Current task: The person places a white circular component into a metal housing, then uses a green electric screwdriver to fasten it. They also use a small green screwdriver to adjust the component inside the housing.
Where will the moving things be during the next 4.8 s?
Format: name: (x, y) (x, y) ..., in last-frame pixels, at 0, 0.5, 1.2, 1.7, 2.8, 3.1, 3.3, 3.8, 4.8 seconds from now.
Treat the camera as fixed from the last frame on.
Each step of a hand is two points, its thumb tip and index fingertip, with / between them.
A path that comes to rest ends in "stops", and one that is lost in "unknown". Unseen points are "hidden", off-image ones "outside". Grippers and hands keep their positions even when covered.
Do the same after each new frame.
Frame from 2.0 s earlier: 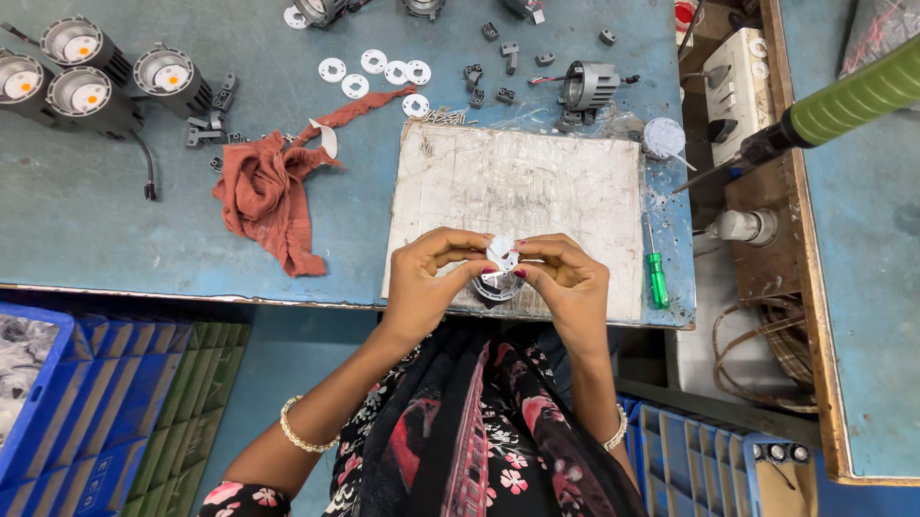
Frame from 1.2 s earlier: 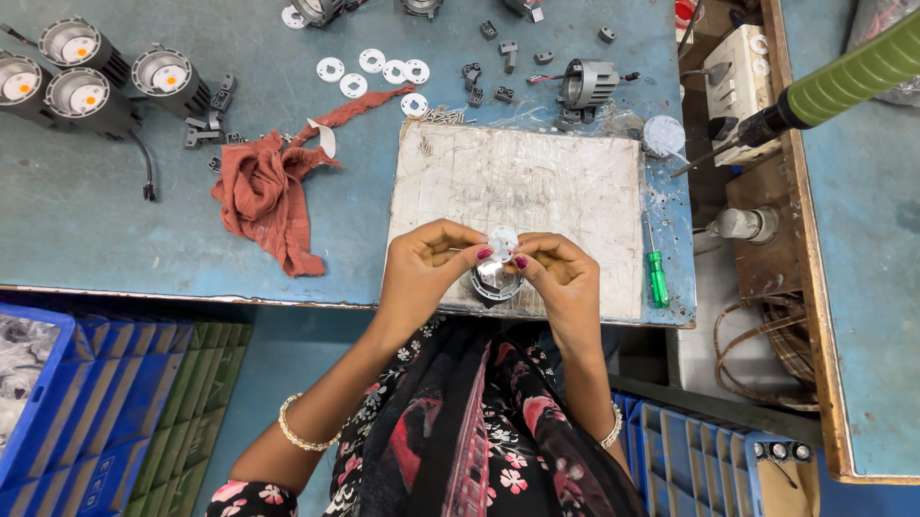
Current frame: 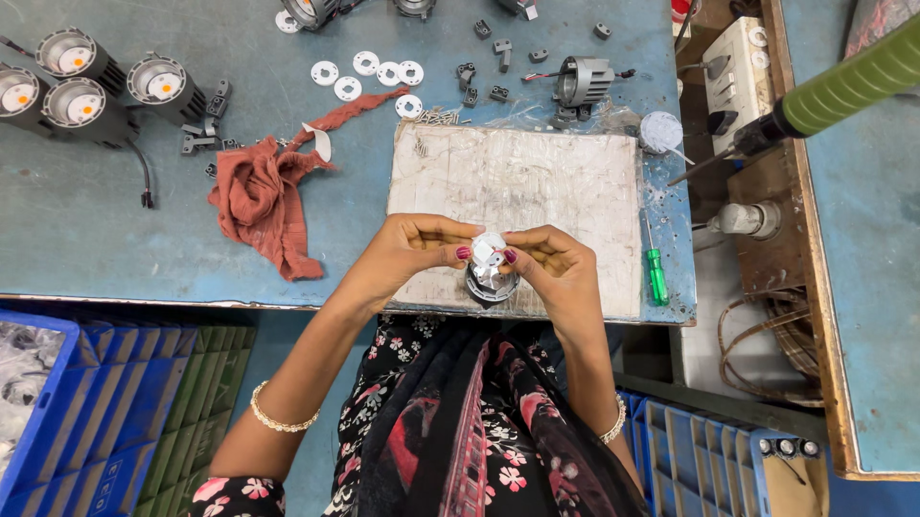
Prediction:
left hand: (464, 254)/(477, 234) (467, 249)/(478, 238) (480, 240)/(482, 235) (481, 254)/(492, 242) (470, 257)/(477, 255) (468, 260)/(478, 254) (469, 260)/(477, 255) (470, 261)/(475, 257) (488, 249)/(488, 248)
right hand: (511, 253)/(507, 239) (501, 254)/(507, 236) (502, 250)/(501, 241) (510, 245)/(509, 240) (504, 260)/(500, 233) (503, 264)/(495, 234) (499, 266)/(489, 237) (497, 255)/(490, 240) (513, 250)/(507, 229)

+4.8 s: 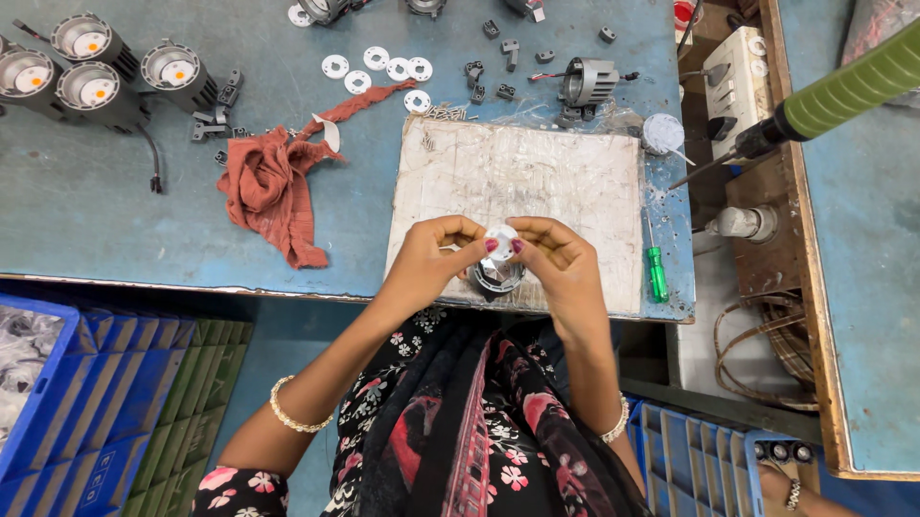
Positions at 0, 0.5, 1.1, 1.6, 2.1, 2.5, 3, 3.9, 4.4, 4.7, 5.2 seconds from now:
white circular LED holder: (502, 241) (518, 244) (524, 240) (533, 249) (525, 254) (515, 259) (512, 248) (521, 228) stops
round metal lamp housing: (496, 277) (496, 277) (496, 277) (496, 277) (496, 277) (496, 277) (510, 277) (503, 259) stops
small white paste applicator stick: (683, 157) (683, 157) (683, 157) (683, 157) (683, 157) (683, 157) (683, 154) (684, 151) (693, 133) (685, 149) (684, 142)
left hand: (491, 245)/(490, 244) (508, 244)/(505, 243) (512, 244)/(514, 244) (521, 257)/(522, 247) (506, 271)/(501, 230) (502, 262)/(494, 224) (494, 251)/(485, 218) (502, 233)/(490, 199) (499, 230)/(488, 197) stops
right hand: (515, 246)/(509, 225) (535, 249)/(531, 230) (512, 290)/(509, 237) (544, 252)/(538, 236) (540, 254)/(533, 240) (528, 262)/(522, 248) (492, 306)/(515, 234) (690, 161)/(693, 150) (706, 141)/(709, 134) (700, 159)/(695, 151) (707, 154)/(701, 151)

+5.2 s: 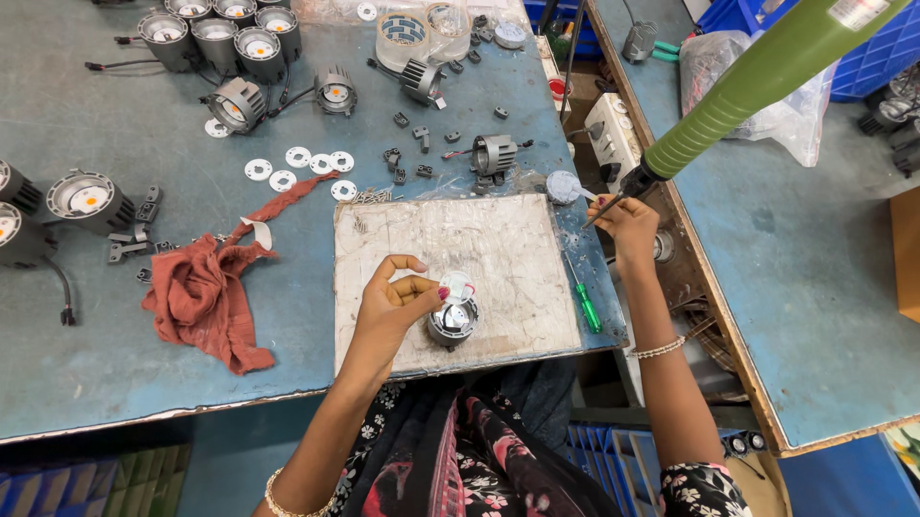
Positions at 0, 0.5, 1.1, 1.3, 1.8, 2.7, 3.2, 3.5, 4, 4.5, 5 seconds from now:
small white paste applicator stick: (585, 192) (596, 191) (615, 196) (624, 205) (529, 279) (475, 290) (483, 292) (488, 285) (495, 283) (509, 286) (604, 184)
right hand: (604, 199)/(599, 198) (612, 194)/(614, 195) (624, 200)/(623, 200) (644, 216)/(639, 212) (559, 290)/(556, 280) (500, 315)/(496, 302) (513, 311)/(503, 297) (521, 298)/(512, 288) (522, 292)/(519, 282) (541, 297)/(540, 290) (626, 196)/(625, 191)

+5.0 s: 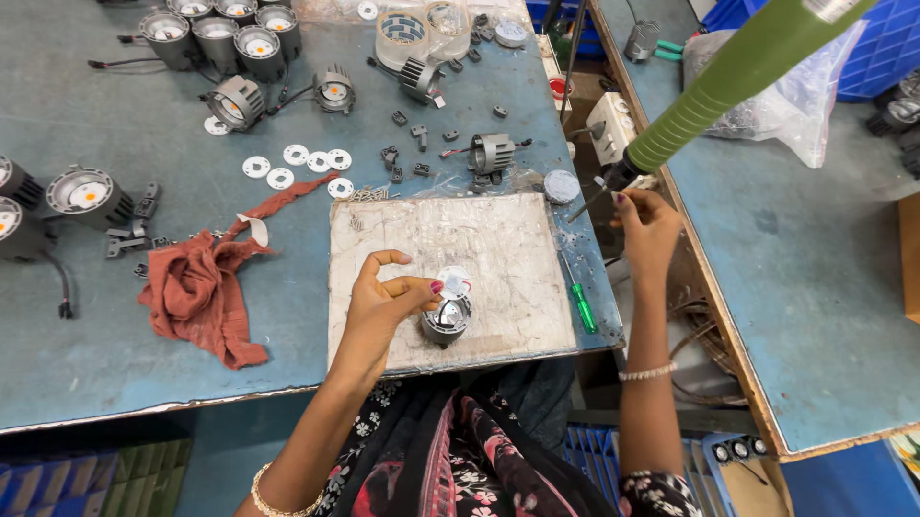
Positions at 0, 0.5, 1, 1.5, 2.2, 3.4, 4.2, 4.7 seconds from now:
white circular LED holder: (451, 283) (448, 284) (458, 287) (458, 299) (460, 302) (464, 290) (464, 297) (472, 293)
small white paste applicator stick: (604, 184) (570, 193) (573, 200) stops
left hand: (426, 288)/(407, 261) (425, 288)/(404, 262) (434, 294)/(412, 264) (443, 303)/(412, 271) (438, 322)/(441, 303) (447, 295)/(448, 291) (451, 297)/(448, 294) (465, 356)/(430, 264)
right hand: (626, 196)/(625, 192) (583, 196)/(576, 188) (501, 295)/(491, 276) (475, 297)/(470, 289) (479, 295)/(470, 293) (480, 291)/(476, 285) (478, 295)/(474, 292) (486, 295)/(482, 293)

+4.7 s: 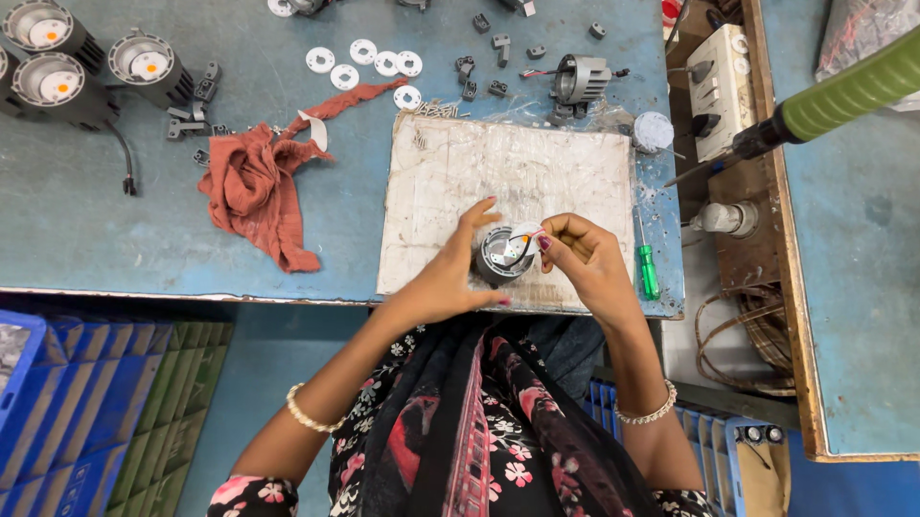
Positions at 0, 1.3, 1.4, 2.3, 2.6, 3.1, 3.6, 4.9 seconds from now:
white circular LED holder: (526, 236) (543, 283) (525, 283) (507, 275) (506, 276) (526, 263) (530, 246) (484, 263)
round metal lamp housing: (502, 254) (535, 290) (516, 289) (504, 284) (504, 287) (506, 263) (526, 265) (526, 265)
left hand: (507, 300)/(489, 196) (538, 321)/(519, 254) (528, 314)/(504, 252) (497, 283)/(496, 262) (492, 286)/(491, 264) (501, 294)/(482, 217) (516, 261)/(524, 240) (477, 273)/(478, 255)
right hand: (543, 240)/(537, 237) (565, 295)/(564, 288) (541, 287)/(541, 284) (521, 285)/(519, 280) (520, 284)/(522, 277) (540, 273)/(543, 259) (540, 256)/(545, 239) (490, 277)/(492, 258)

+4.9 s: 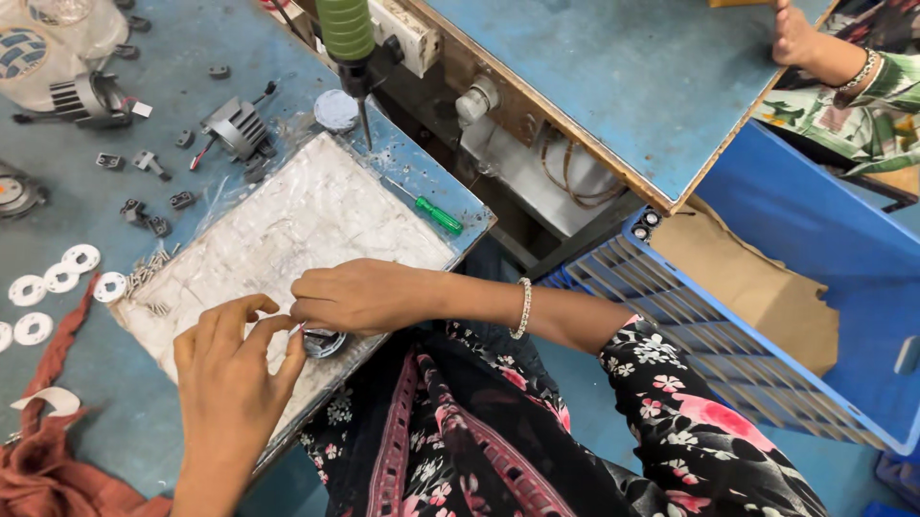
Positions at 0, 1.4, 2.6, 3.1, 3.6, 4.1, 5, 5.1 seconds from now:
white circular LED holder: (298, 326) (341, 273) (343, 275) (338, 274) (331, 279) (314, 272) (324, 272) (324, 272)
left hand: (298, 339)/(286, 322) (329, 292)/(322, 280) (332, 295)/(326, 283) (326, 289)/(318, 284) (320, 290)/(308, 291) (310, 285)/(297, 284) (319, 284)/(319, 277) (319, 284)/(320, 279)
right hand: (312, 334)/(303, 316) (358, 280)/(351, 267) (364, 276)/(364, 265) (362, 272)/(357, 265) (358, 290)/(356, 280) (347, 296)/(344, 281) (343, 305)/(346, 292) (347, 304)/(347, 291)

